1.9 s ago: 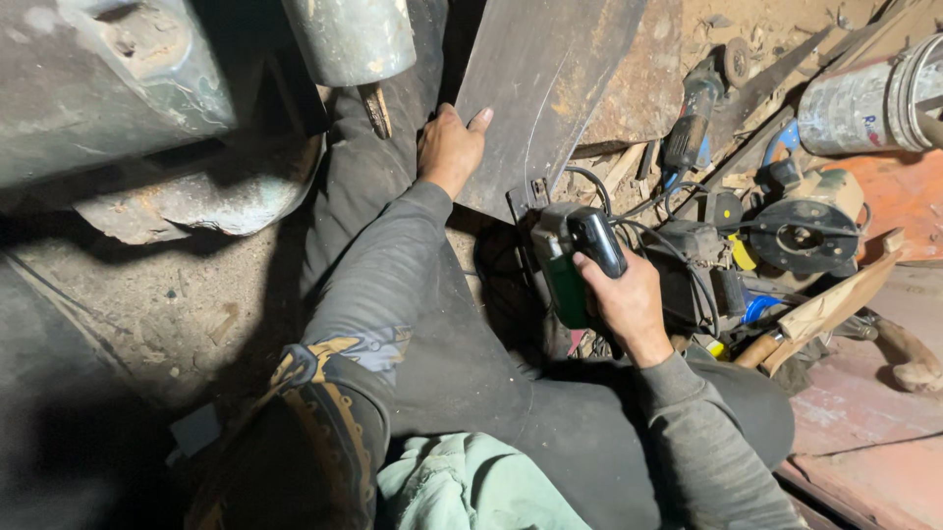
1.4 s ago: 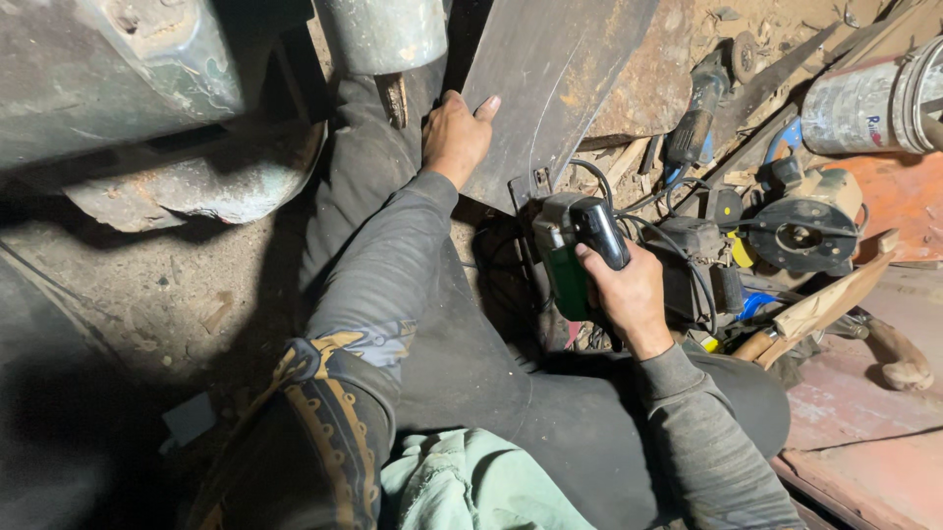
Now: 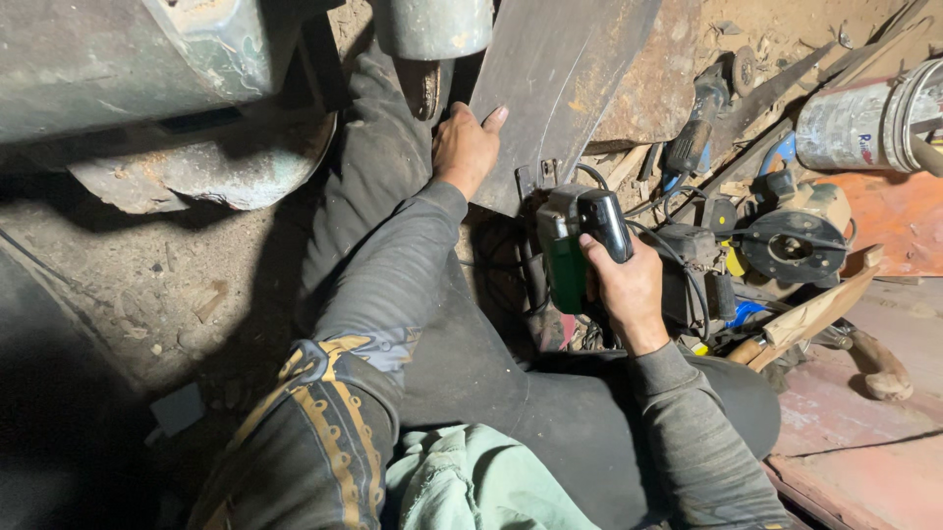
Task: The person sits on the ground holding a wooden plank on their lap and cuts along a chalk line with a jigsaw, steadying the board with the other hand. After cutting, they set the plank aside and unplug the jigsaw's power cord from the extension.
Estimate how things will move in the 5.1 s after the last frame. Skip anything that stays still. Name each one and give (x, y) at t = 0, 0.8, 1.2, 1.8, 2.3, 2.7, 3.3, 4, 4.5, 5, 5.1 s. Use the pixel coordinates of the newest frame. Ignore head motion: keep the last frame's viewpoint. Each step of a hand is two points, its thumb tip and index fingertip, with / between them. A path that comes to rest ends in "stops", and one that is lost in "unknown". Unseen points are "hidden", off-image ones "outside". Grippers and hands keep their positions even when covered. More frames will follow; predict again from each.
dark wooden plank: (567, 71) (556, 55) (555, 53) (554, 51) (548, 41) (544, 57) (552, 83) stops
left hand: (504, 111)/(466, 119) (500, 120)/(464, 133) (501, 122)/(464, 134) (501, 123)/(464, 134) (496, 124)/(463, 137) (507, 97)/(480, 97) (513, 114)/(479, 118) (513, 116)/(478, 121) (514, 118)/(481, 131) stops
right hand: (585, 239)/(592, 253) (584, 233)/(593, 249) (584, 231)/(593, 248) (585, 223)/(592, 242) (583, 220)/(589, 239) (587, 234)/(600, 251) (585, 247)/(595, 269) (587, 243)/(593, 262) (587, 239)/(591, 251) stops

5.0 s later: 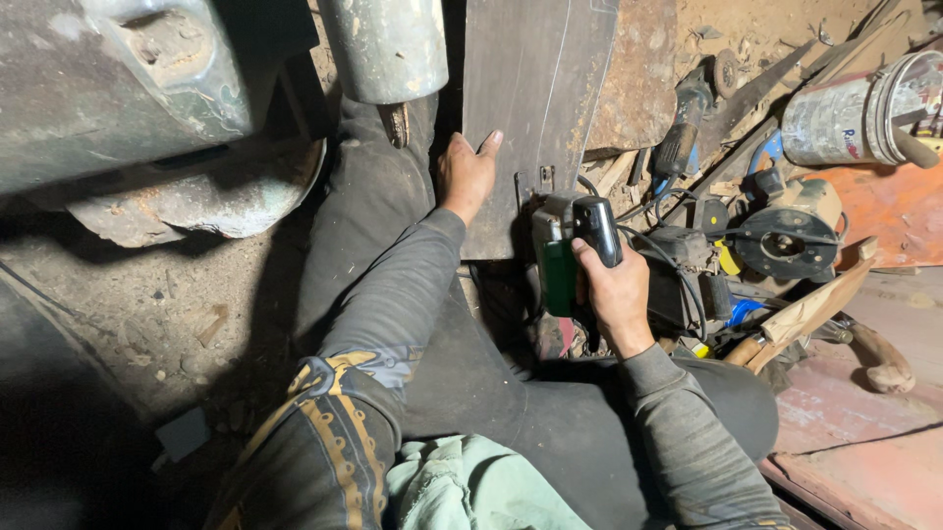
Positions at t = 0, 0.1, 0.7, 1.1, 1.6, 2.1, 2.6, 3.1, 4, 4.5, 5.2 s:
left hand: (501, 134)/(470, 148) (501, 135)/(470, 148) (500, 136)/(470, 151) (499, 138)/(470, 153) (499, 103)/(466, 116) (497, 125)/(467, 140) (499, 123)/(469, 139) (500, 125)/(471, 142) (500, 127)/(472, 144) (500, 129)/(470, 145) (508, 108)/(475, 123)

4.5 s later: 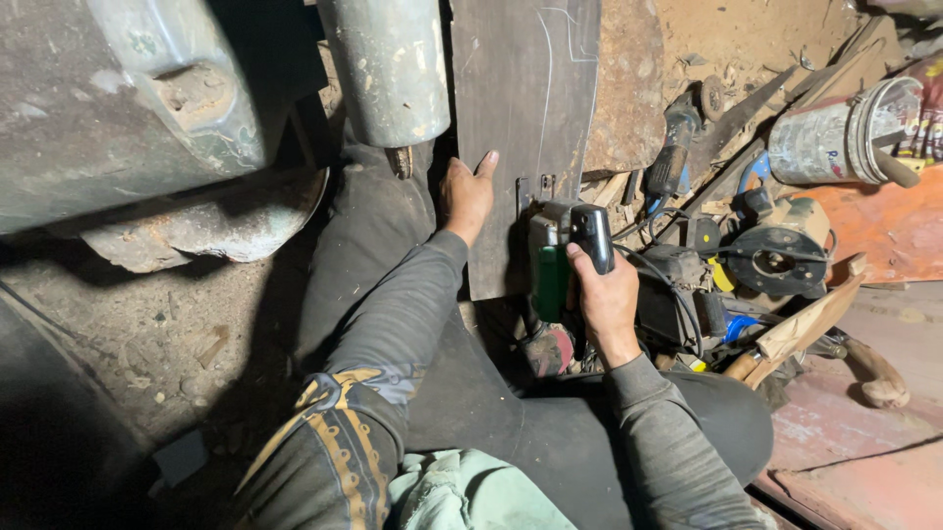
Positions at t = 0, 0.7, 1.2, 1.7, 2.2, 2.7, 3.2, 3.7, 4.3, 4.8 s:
dark wooden plank: (525, 125) (527, 134) (527, 137) (528, 137) (527, 135) (521, 138) (523, 150) stops
green and black jigsaw: (564, 249) (567, 262) (569, 266) (569, 260) (569, 253) (566, 261) (558, 281) (558, 276) (561, 267) (565, 260)
left hand: (496, 152)/(468, 168) (504, 133)/(472, 147) (503, 144)/(473, 159) (503, 145)/(474, 161) (502, 146)/(473, 161) (500, 156)/(470, 171) (496, 171)/(468, 184) stops
right hand: (572, 249)/(580, 269) (574, 266)/(583, 282) (576, 266)/(583, 287) (576, 256)/(582, 273) (576, 250)/(581, 270) (572, 261)/(582, 276) (566, 281)/(572, 302) (568, 274)/(572, 295) (571, 264)/(575, 285) (574, 257)/(575, 270)

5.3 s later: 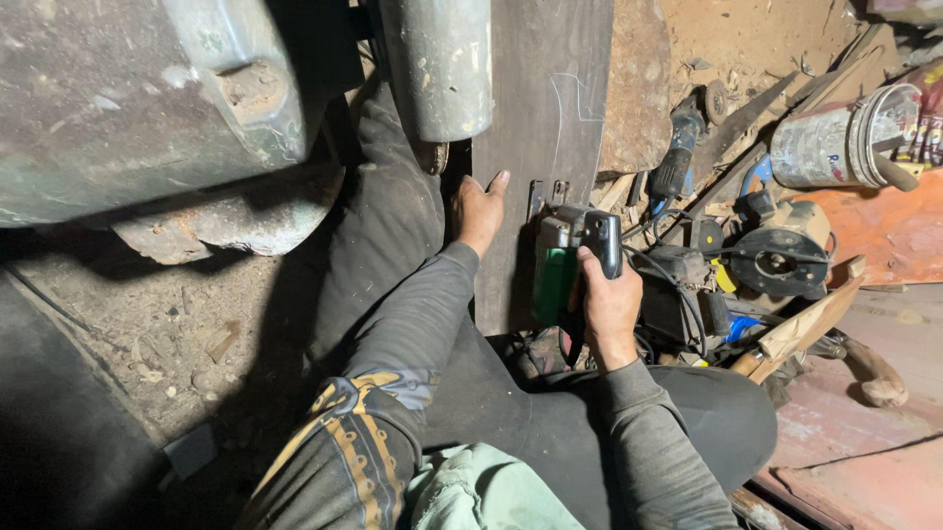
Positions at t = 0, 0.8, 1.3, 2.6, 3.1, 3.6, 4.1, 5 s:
dark wooden plank: (535, 150) (533, 141) (532, 141) (523, 161) (525, 169) (526, 169) (526, 168) (525, 159)
left hand: (508, 175)/(481, 190) (506, 174)/(478, 189) (504, 177)/(476, 191) (493, 198)/(469, 213) (489, 199)/(469, 220) (490, 198)/(471, 220) (490, 200)/(470, 221) (483, 184)/(468, 215)
right hand: (585, 252)/(586, 269) (581, 241)/(582, 265) (582, 239)/(582, 262) (570, 262)/(572, 281) (573, 264)/(576, 283) (576, 257)/(576, 275) (577, 250)/(574, 268) (579, 244)/(580, 262)

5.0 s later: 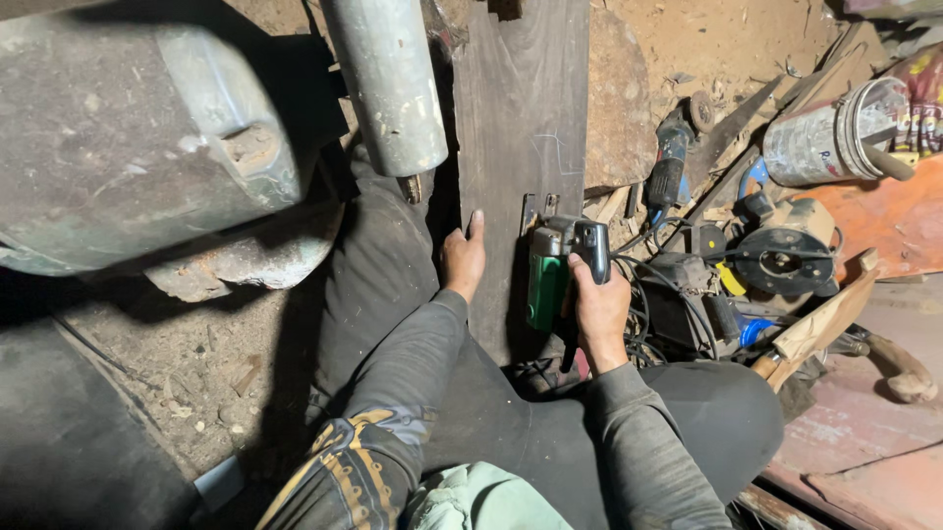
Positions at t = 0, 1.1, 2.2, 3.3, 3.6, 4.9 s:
dark wooden plank: (520, 183) (526, 182) (527, 174) (521, 209) stops
green and black jigsaw: (564, 264) (568, 256) (572, 248) (564, 283) (563, 280) (566, 266)
left hand: (482, 209)/(471, 240) (489, 200)/(480, 226) (490, 199)/(479, 226) (494, 193)/(468, 208) stops
right hand: (575, 258)/(578, 276) (580, 249)/(583, 274) (582, 241)/(584, 261) (575, 278)/(581, 293) (576, 274)/(579, 289) (577, 261)/(578, 279)

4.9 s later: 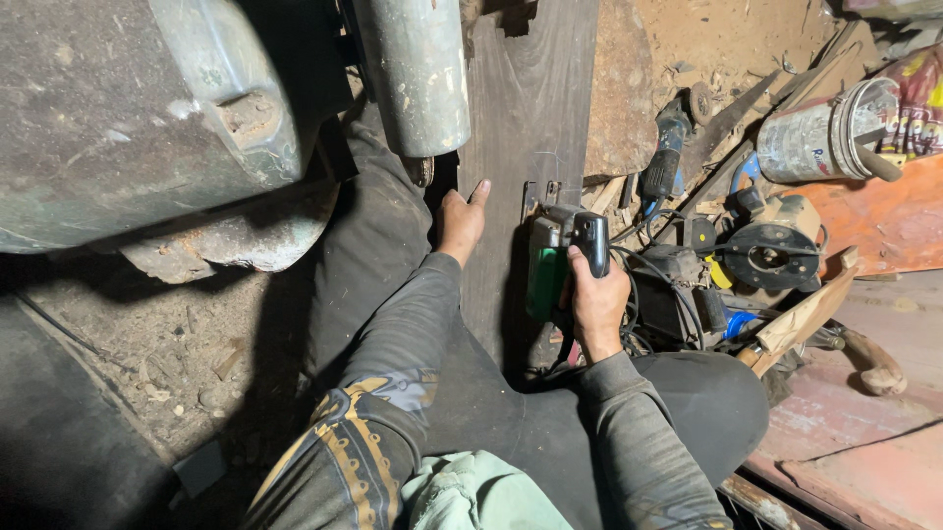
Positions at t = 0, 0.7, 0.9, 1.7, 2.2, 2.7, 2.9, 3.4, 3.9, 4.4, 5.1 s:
green and black jigsaw: (563, 255) (566, 247) (567, 244) (566, 244) (564, 239) (565, 236) (563, 233) (562, 243) (567, 248) (569, 242) (576, 234)
left hand: (490, 179)/(465, 198) (490, 178)/(466, 200) (490, 178)/(467, 200) (488, 181)/(464, 201) (487, 179)/(462, 198) (488, 178)/(463, 198) (488, 177)/(462, 195) (489, 141)/(468, 154) (491, 145)/(470, 162) (492, 147)/(471, 166) (489, 159)/(473, 178)
right hand: (574, 251)/(573, 269) (575, 239)/(583, 260) (576, 238)/(582, 261) (575, 236)/(581, 258) (573, 232)/(580, 253) (573, 231)/(583, 249) (572, 230)/(581, 248) (567, 245)/(579, 266) (574, 248)/(584, 266) (576, 242)/(587, 262) (582, 237)/(597, 253)

